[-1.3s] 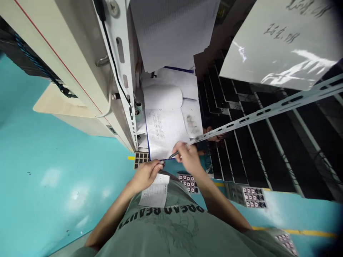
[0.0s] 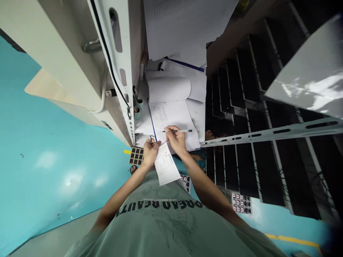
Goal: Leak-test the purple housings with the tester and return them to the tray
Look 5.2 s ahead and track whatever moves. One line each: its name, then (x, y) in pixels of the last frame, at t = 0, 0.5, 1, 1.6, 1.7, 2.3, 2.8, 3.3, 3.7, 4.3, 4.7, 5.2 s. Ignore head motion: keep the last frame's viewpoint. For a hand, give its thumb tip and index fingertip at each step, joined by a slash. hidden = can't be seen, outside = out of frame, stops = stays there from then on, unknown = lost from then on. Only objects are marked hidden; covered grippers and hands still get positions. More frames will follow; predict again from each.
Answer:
right hand: (167, 128)/(166, 130) (163, 132)/(163, 137) (162, 133)/(161, 137) (163, 131)/(163, 137) (164, 131)/(163, 137) (173, 128)/(170, 134) (172, 128)/(170, 133) (172, 129)/(170, 133) (170, 130)/(169, 136) stops

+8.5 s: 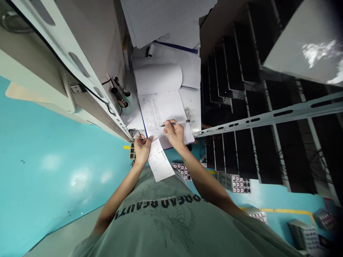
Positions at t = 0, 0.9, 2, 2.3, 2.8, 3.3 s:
blue clipboard with white sheets: (162, 110) (162, 110) (162, 110) (161, 109) (166, 110) (191, 204)
ballpoint pen: (175, 124) (176, 124) (176, 124) (176, 124) (193, 143) (228, 230)
white paper slip: (160, 161) (160, 160) (159, 161) (159, 160) (155, 175) (150, 197)
right hand: (166, 121)/(164, 131) (166, 122)/(164, 127) (167, 122)/(165, 131) (168, 123)/(164, 127) (189, 134)/(194, 124) (226, 213)/(244, 213)

